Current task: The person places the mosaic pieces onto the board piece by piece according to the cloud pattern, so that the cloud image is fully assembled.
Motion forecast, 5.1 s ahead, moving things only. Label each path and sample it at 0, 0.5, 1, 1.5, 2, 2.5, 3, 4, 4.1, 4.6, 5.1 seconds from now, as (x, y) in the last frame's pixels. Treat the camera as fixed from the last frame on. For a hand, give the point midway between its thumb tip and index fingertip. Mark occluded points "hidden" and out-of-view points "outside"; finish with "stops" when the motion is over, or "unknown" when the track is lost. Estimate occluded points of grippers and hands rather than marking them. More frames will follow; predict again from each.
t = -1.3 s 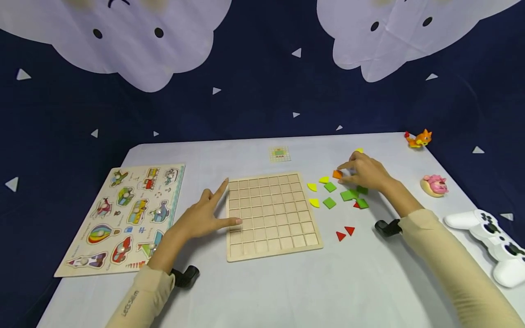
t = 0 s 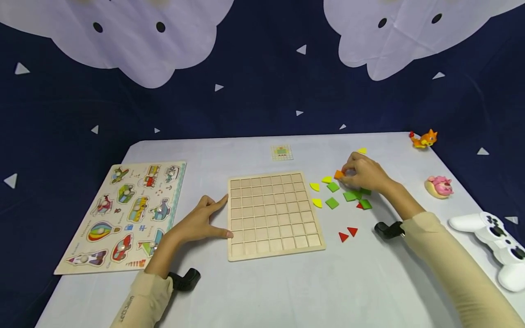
orange square mosaic piece: (340, 175) (311, 179) (282, 187) (271, 189) stops
yellow quarter-circle mosaic piece: (363, 150) (363, 150) (363, 150) (363, 150) (363, 150) (363, 150) (362, 150) (361, 151) (361, 150) (360, 155) (344, 159)
right hand: (343, 177) (314, 182) (285, 188) (274, 191) (271, 192) (289, 172) (340, 153) (365, 150) (365, 151) (367, 157) (350, 162)

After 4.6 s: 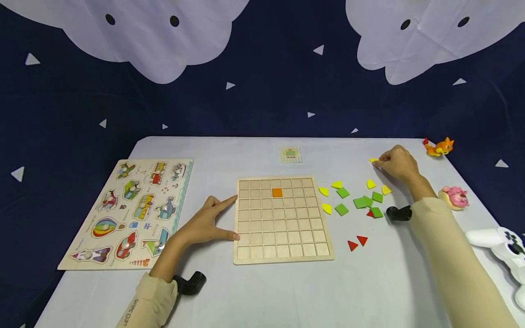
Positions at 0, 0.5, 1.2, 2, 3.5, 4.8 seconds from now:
yellow quarter-circle mosaic piece: (373, 160) (357, 164) (322, 174) (286, 188) (267, 194) (267, 193)
right hand: (379, 163) (362, 168) (326, 176) (290, 189) (269, 196) (333, 184)

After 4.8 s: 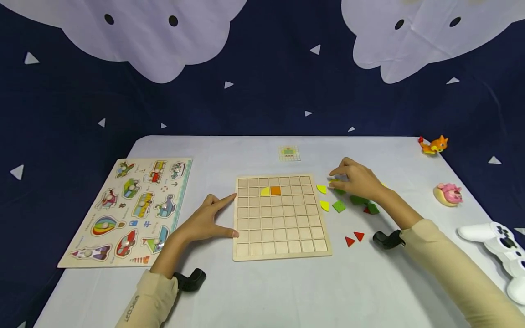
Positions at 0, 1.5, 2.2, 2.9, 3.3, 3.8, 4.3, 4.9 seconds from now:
yellow quarter-circle mosaic piece: hidden (333, 181) (310, 184) (276, 194) (266, 196) (257, 200) stops
right hand: (331, 182) (336, 185) (313, 187) (280, 195) (270, 197) (260, 200) (259, 203) (256, 205)

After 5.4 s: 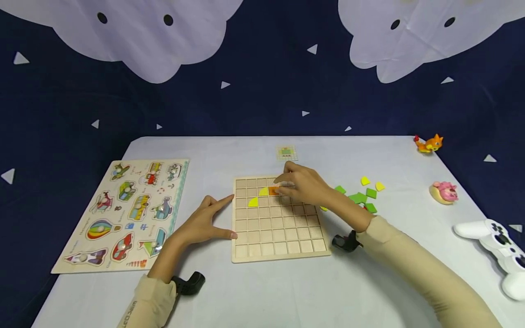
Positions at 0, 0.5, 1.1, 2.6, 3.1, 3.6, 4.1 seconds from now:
yellow quarter-circle mosaic piece: hidden hidden (319, 189) (282, 200) (266, 207) (253, 212) (252, 212)
right hand: (278, 188) (315, 186) (324, 192) (286, 204) (271, 209) (259, 214) (257, 215)

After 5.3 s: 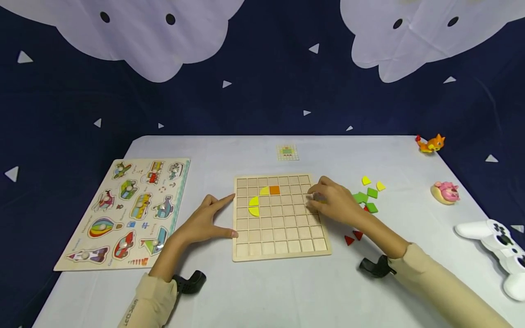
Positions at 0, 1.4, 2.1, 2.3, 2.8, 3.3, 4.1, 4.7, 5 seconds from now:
yellow quarter-circle mosaic piece: hidden (327, 199) (326, 195) (326, 193) (324, 191) (294, 187) (283, 188) stops
right hand: (308, 200) (325, 199) (329, 196) (328, 196) (325, 194) (295, 191) (284, 192) (329, 174) (364, 177)

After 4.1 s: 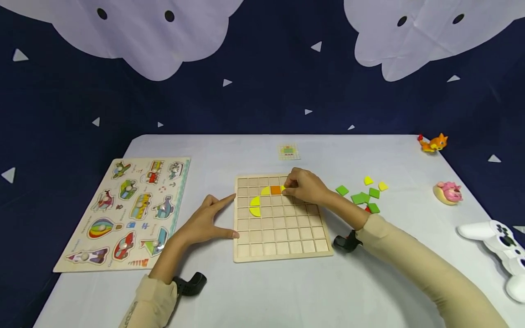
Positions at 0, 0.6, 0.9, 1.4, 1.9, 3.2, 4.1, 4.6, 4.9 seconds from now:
yellow quarter-circle mosaic piece: (368, 180) (368, 180) (368, 180) (366, 180) (366, 178) (338, 182) (302, 197) (297, 197) (297, 198)
right hand: (285, 192) (331, 174) (366, 177) (371, 180) (370, 181) (341, 184) (303, 200) stops

